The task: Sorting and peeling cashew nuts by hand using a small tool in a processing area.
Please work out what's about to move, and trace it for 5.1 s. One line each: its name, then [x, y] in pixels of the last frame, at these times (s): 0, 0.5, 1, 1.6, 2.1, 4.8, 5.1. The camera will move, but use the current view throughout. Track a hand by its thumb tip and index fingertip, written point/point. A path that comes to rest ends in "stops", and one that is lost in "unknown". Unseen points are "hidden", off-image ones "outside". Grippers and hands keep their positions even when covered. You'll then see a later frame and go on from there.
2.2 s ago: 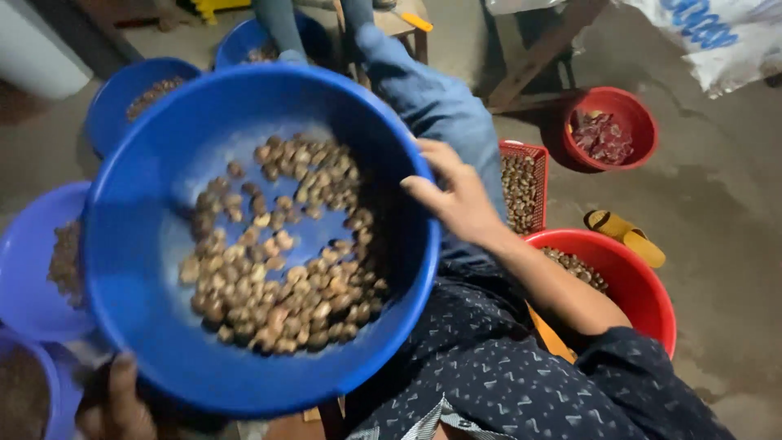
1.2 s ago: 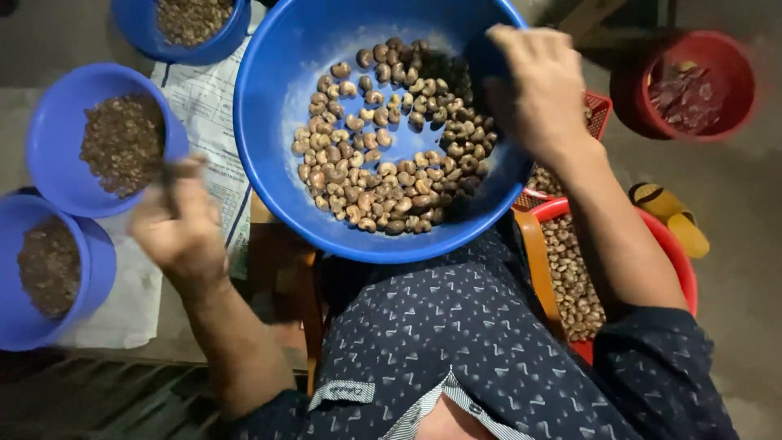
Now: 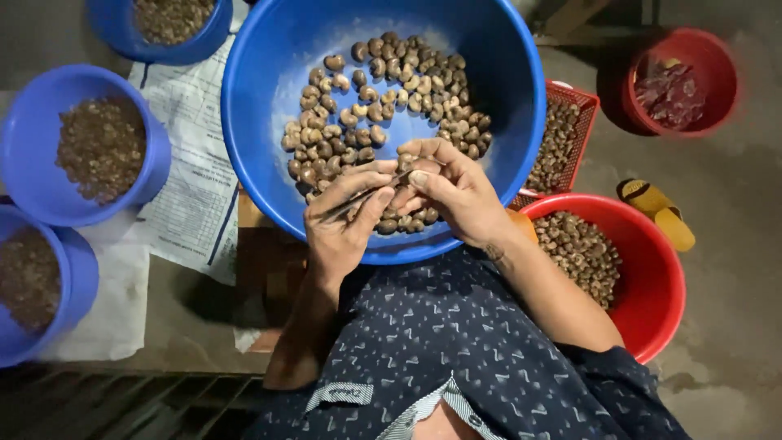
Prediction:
small metal peeling knife: [357, 199] [355, 195] [353, 194] [346, 200] [342, 192] [357, 193] [324, 181]
left hand: [390, 189]/[388, 179] [387, 182]/[389, 179] [385, 177]/[387, 173] [377, 182]/[382, 176] [369, 177]/[369, 170] [383, 189]/[393, 174] [348, 171]/[356, 159]
right hand: [418, 175]/[405, 147] [423, 171]/[402, 149] [419, 167]/[396, 155] [417, 168]/[392, 154] [477, 140]/[460, 134] unknown

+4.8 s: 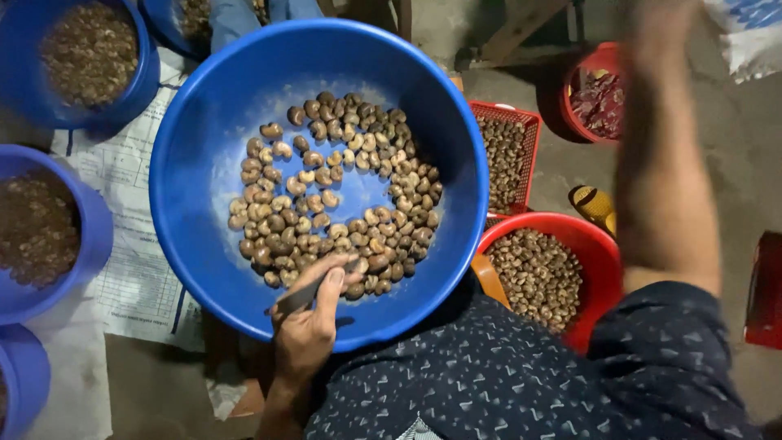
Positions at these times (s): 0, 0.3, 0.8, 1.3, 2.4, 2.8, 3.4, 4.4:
small metal peeling knife: [313, 288] [277, 286] [252, 302] [250, 307] [290, 315] [294, 318] [300, 320] [292, 316]
cashew nut: hidden hidden hidden [323, 247] [345, 259] [348, 257] [350, 252] [353, 264]
left hand: [339, 279]/[347, 259] [299, 272]/[305, 255] [270, 277]/[284, 258] [270, 282]/[284, 256] [318, 288]/[328, 263] [321, 289]/[331, 266] [330, 290]/[331, 266] [324, 288]/[331, 269]

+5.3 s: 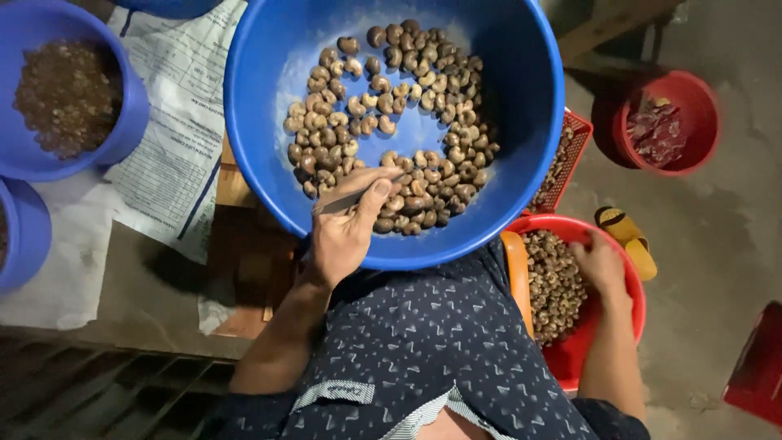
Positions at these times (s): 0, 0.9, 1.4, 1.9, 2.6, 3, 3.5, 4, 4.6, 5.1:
small metal peeling knife: [353, 198] [359, 174] [361, 181] [363, 193] [318, 186] [320, 186] [343, 188] [345, 183] stops
left hand: [387, 186]/[395, 174] [392, 172]/[402, 158] [394, 179]/[402, 168] [399, 188]/[411, 168] [351, 156]/[372, 140] [351, 160]/[367, 143] [383, 165]/[396, 149] [384, 166]/[398, 153] [380, 163]/[395, 153] [387, 168]/[400, 155]

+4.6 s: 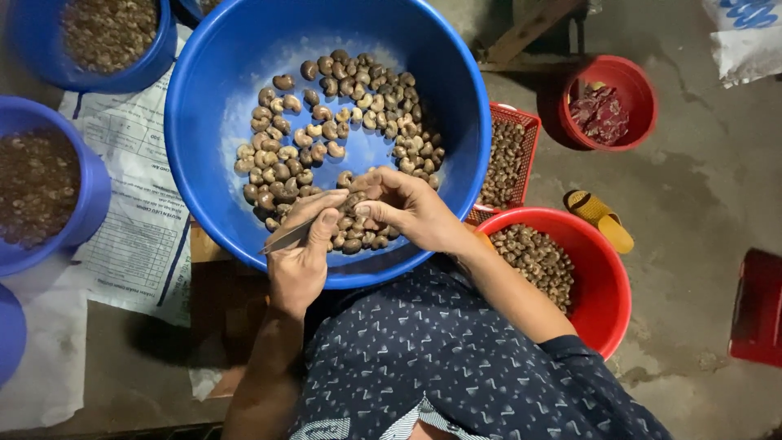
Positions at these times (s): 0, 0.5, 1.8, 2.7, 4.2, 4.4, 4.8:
left hand: [329, 211]/[341, 198] [336, 215]/[346, 199] [338, 216]/[349, 199] [340, 218]/[352, 202] [331, 206]/[346, 197] [327, 205]/[342, 192] [316, 202]/[332, 186]
right hand: [361, 208]/[359, 196] [363, 204]/[355, 179] [368, 212]/[345, 188] [366, 210]/[347, 203] [516, 244]/[522, 243] [528, 219]/[538, 214] [451, 138]/[446, 115]

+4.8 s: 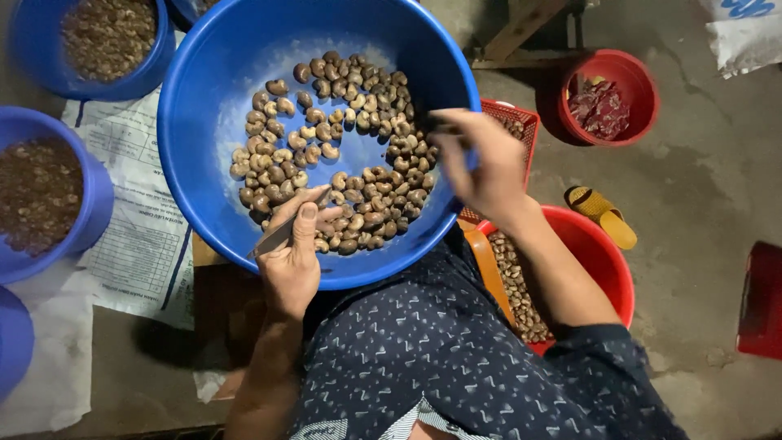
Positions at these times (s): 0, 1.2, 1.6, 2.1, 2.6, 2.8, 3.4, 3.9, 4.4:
right hand: [444, 137]/[439, 114] [355, 182]/[345, 164] [355, 193]/[353, 172] [351, 197]/[350, 185] [351, 197]/[355, 188] stops

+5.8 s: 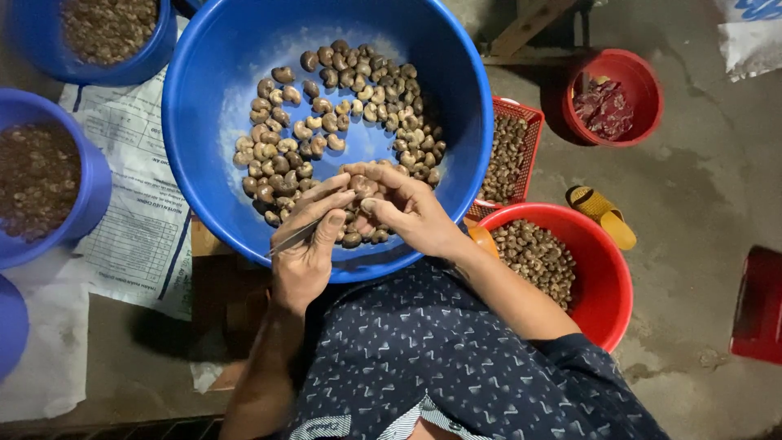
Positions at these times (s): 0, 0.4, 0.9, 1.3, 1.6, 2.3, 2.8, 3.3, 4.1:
small metal peeling knife: [299, 233] [298, 233] [295, 223] [300, 222] [297, 220] [299, 219] [288, 215] [299, 223] [299, 227]
cashew nut: [363, 187] [364, 188] [501, 152] hidden hidden hidden hidden hidden hidden
left hand: [339, 210]/[348, 191] [335, 210]/[348, 193] [324, 201]/[339, 186] [326, 201]/[341, 187] [323, 196]/[338, 179] [327, 199]/[341, 184] [309, 191]/[325, 172] [326, 198]/[341, 176] [332, 204]/[346, 182]
right hand: [367, 200]/[350, 165] [369, 199]/[350, 167] [499, 156]/[496, 129] [508, 225]/[516, 227] [529, 201]/[539, 199] [380, 159]/[374, 150] [360, 172]/[367, 158] [367, 181]/[356, 172] [360, 195]/[362, 187]

